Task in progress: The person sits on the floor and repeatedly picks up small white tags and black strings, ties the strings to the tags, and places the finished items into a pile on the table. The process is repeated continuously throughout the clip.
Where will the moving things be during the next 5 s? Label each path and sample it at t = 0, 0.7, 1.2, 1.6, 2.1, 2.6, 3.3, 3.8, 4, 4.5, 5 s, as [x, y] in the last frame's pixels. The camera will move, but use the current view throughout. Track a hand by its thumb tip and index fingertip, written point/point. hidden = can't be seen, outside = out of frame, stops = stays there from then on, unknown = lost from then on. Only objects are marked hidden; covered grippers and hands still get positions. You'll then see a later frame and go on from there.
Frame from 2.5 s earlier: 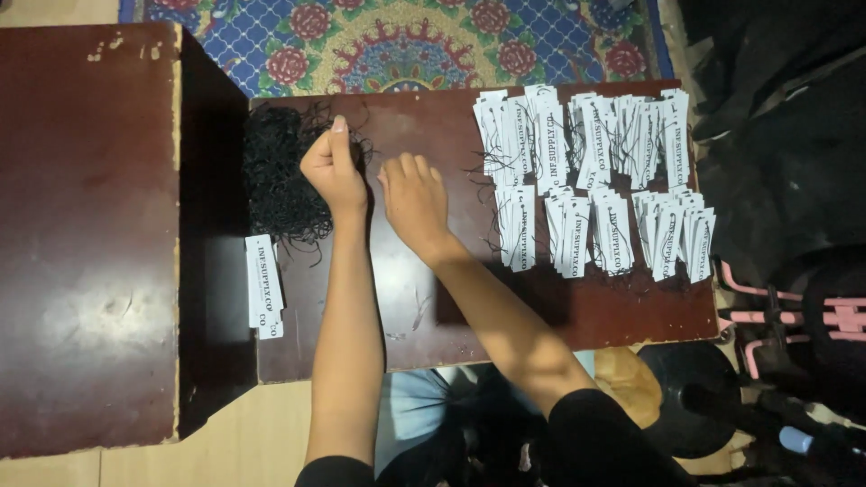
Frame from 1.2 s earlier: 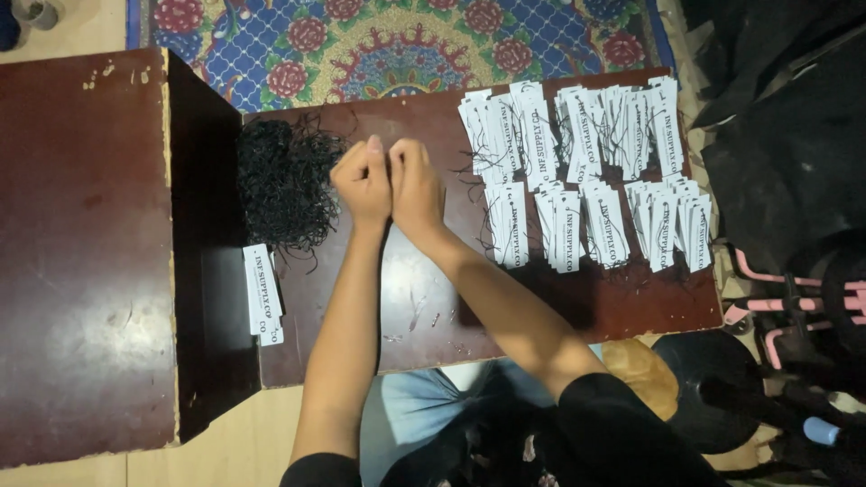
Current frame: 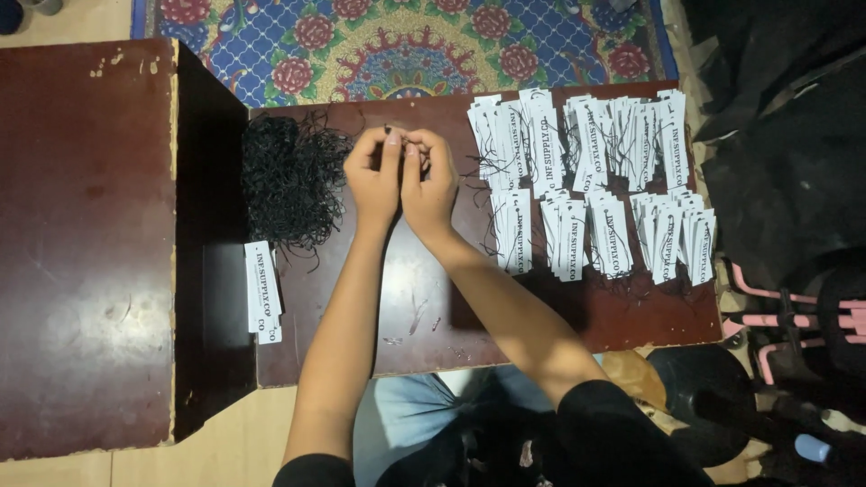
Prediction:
thin black string: [401, 139] [386, 146] [381, 149] [399, 141] [397, 141] [404, 142] [357, 163] [373, 161] [379, 152] [390, 166] [390, 167]
left hand: [394, 134]/[404, 137] [375, 127]/[377, 125] [361, 121]/[366, 125] [387, 129]/[400, 138] [387, 132]/[407, 156] [393, 132]/[397, 167] [312, 127]/[319, 107] [365, 128]/[370, 109] [373, 130]/[369, 103] [374, 124]/[383, 120] [373, 125]/[381, 125]
right hand: [413, 144]/[410, 137] [411, 158]/[401, 171] [401, 165]/[396, 179] [401, 148]/[409, 119] [400, 147]/[393, 137] [425, 140]/[414, 142] [378, 204]/[383, 217] [360, 188]/[378, 192] [306, 244]/[312, 240] [260, 327]/[261, 321] [262, 321]/[264, 332]

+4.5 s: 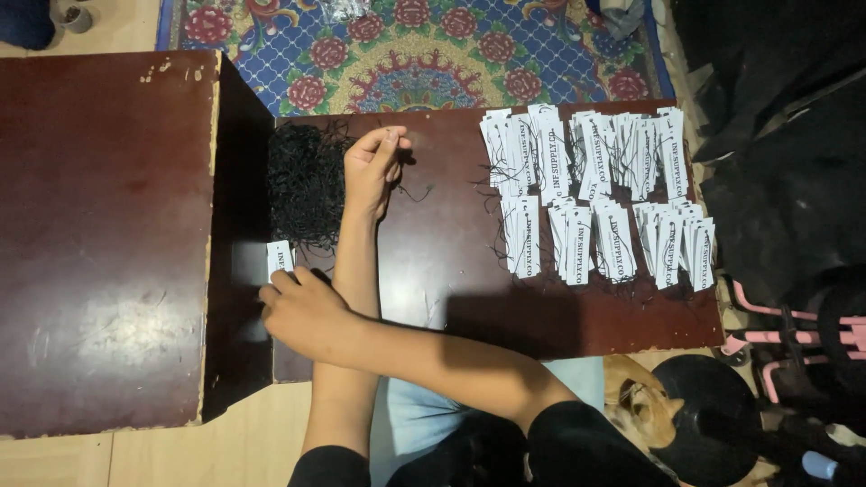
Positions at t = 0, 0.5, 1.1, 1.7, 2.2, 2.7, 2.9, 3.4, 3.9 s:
white printed tag: [281, 271] [281, 271] [282, 283] [415, 130] [425, 155] [440, 154] stops
thin black string: [406, 170] [406, 172] [408, 173] [404, 163] [410, 160] [424, 158] stops
left hand: [394, 131]/[401, 128] [392, 132]/[399, 132] [400, 135]/[404, 139] [417, 140]/[414, 133] [416, 143]/[425, 136] [427, 145]/[435, 151] [426, 147]/[437, 152] [424, 151]/[430, 153] [423, 151]/[429, 150]
right hand: [278, 321]/[280, 314] [282, 312]/[285, 322] [261, 296]/[275, 296] [416, 154]/[429, 146] [421, 158]/[429, 133] [443, 160]/[436, 126] [438, 151]/[437, 129] [432, 153]/[432, 133] [431, 154]/[431, 136]

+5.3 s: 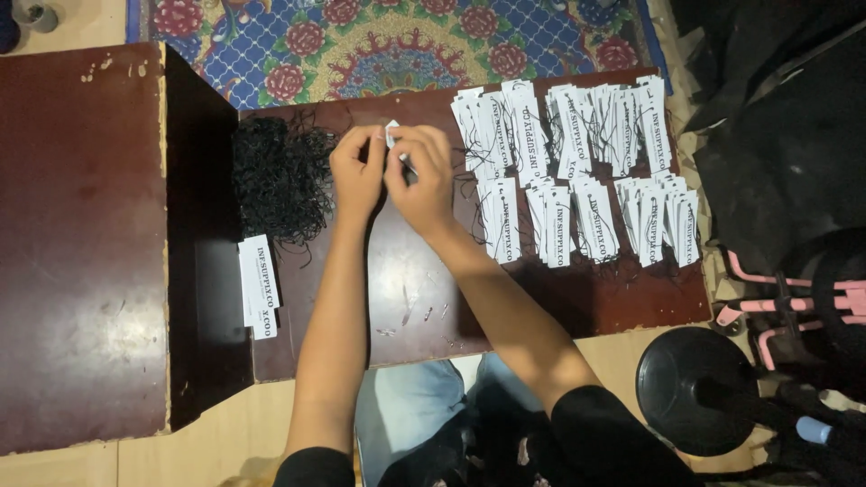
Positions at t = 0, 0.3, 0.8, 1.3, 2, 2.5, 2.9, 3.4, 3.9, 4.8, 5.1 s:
white printed tag: [399, 146] [399, 148] [379, 143] [381, 135] [526, 125] stops
thin black string: [387, 141] [376, 160] [356, 136] [368, 125] [465, 128] [528, 129] stops
thin black string: hidden hidden hidden hidden hidden hidden [314, 131] [384, 142] [389, 149] [406, 148] [395, 138]
left hand: [380, 129]/[391, 135] [367, 125]/[375, 127] [347, 119]/[350, 117] [320, 117]/[346, 119] [336, 119]/[354, 136] [348, 139]/[343, 139] [351, 131]/[351, 126] [389, 139]/[385, 127] [389, 136]/[388, 131] [406, 147]/[398, 182] [388, 130]/[395, 130]
right hand: [391, 148]/[393, 158] [369, 191]/[369, 197] [381, 157]/[390, 151] [390, 154]/[391, 147] [515, 136]/[529, 127] [369, 178]/[373, 179] [374, 177]/[376, 171] [385, 172]/[386, 160] [388, 160]/[393, 163] [419, 146]/[402, 140] [408, 148]/[395, 145]

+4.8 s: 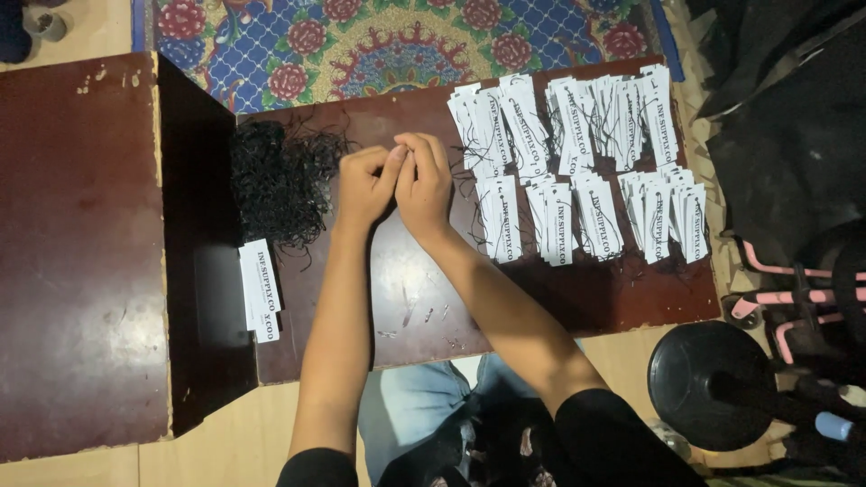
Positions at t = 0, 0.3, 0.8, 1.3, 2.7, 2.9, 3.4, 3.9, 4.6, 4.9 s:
white printed tag: [258, 284] [258, 284] [258, 284] [258, 284] [264, 289] [298, 269] [398, 175] [404, 162] [408, 156] [408, 155]
thin black string: [402, 149] [390, 139] [358, 161] [353, 170] [378, 182] [382, 179] [387, 142] [385, 148] [390, 149] [393, 147]
left hand: [402, 148]/[396, 183] [382, 131]/[391, 130] [314, 124]/[321, 117] [323, 125]/[330, 119] [379, 136]/[381, 135] [388, 135]/[389, 133] [390, 134]/[388, 127] [394, 143]/[399, 136] stops
right hand: [414, 146]/[397, 141] [403, 149]/[390, 147] [396, 170]/[389, 190] [374, 200]/[362, 212] [266, 289]/[265, 267] [287, 250]/[281, 226] [400, 155]/[402, 127] [402, 148]/[406, 128] stops

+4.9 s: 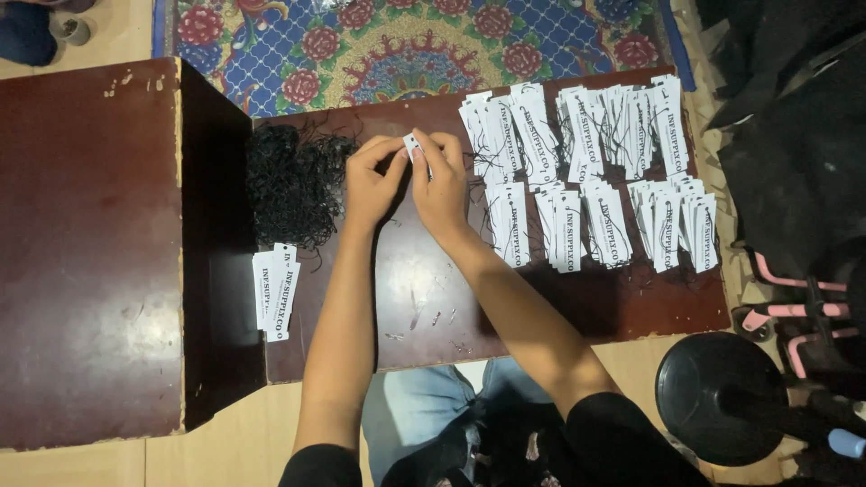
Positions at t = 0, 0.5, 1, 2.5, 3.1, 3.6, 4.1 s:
white printed tag: [418, 158] [415, 152] [412, 160] [389, 148] [483, 108] [498, 131] [503, 137]
thin black string: [403, 150] [406, 145] [407, 147] [369, 140] [479, 96] hidden hidden
left hand: [408, 149]/[415, 142] [407, 146]/[415, 142] [404, 143]/[411, 148] [360, 129]/[360, 125] [375, 129]/[386, 131] [365, 129]/[375, 137] [365, 147]/[360, 144]
right hand: [418, 150]/[416, 130] [415, 153]/[406, 137] [417, 150]/[415, 156] [394, 168]/[400, 153] [483, 129]/[489, 115] [484, 151]/[497, 141] [390, 196]/[391, 187]

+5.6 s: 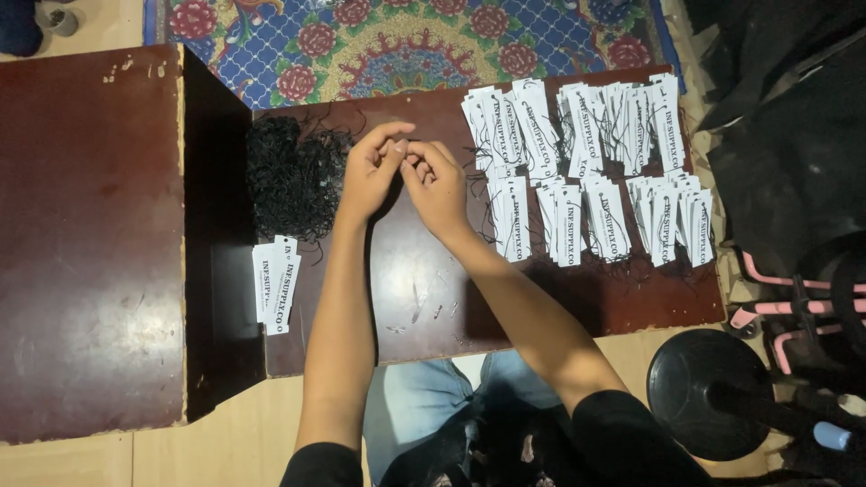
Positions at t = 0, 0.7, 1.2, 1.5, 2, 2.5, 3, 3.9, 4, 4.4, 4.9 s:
white printed tag: [276, 287] [276, 287] [276, 287] [276, 287] [276, 287] [276, 287] [276, 287] [274, 288] [274, 287] [267, 288] [406, 150]
thin black string: [406, 146] [404, 145] [381, 155] [380, 174] [390, 174] stops
left hand: [399, 142]/[410, 127] [349, 132]/[363, 150] [310, 125]/[325, 106] [357, 128]/[359, 107] [378, 124]/[381, 103] [376, 129]/[379, 110] [377, 133]/[380, 114] [383, 132]/[387, 114] stops
right hand: [406, 161]/[404, 152] [436, 144]/[437, 145] [410, 184]/[410, 185] [401, 184]/[395, 189] [311, 278]/[306, 287] [279, 303]/[268, 288] [281, 285]/[272, 289] [276, 293]/[277, 302] [277, 293]/[276, 300] [268, 286]/[259, 291] [412, 148]/[417, 116]

